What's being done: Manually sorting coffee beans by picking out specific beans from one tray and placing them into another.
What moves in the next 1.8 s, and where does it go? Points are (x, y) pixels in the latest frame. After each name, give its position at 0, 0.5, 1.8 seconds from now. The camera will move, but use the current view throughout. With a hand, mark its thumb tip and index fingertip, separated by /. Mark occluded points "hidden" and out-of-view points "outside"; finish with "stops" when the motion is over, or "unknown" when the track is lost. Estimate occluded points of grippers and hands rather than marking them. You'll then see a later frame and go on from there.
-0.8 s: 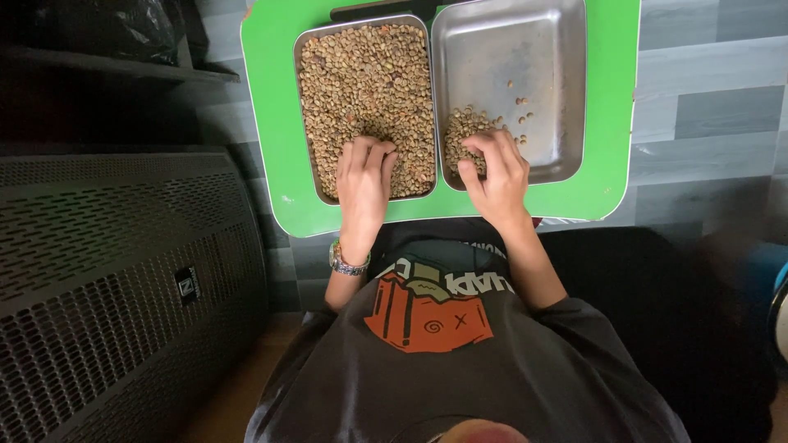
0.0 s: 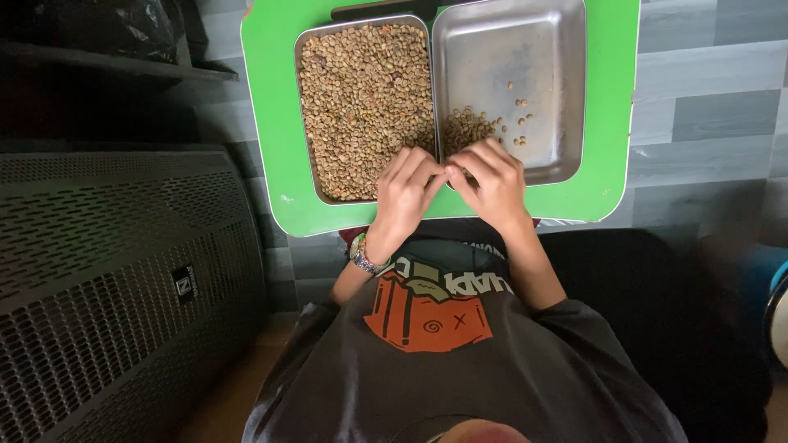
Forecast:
left hand: (453, 168)/(441, 172) (453, 167)/(440, 171) (386, 152)/(379, 151)

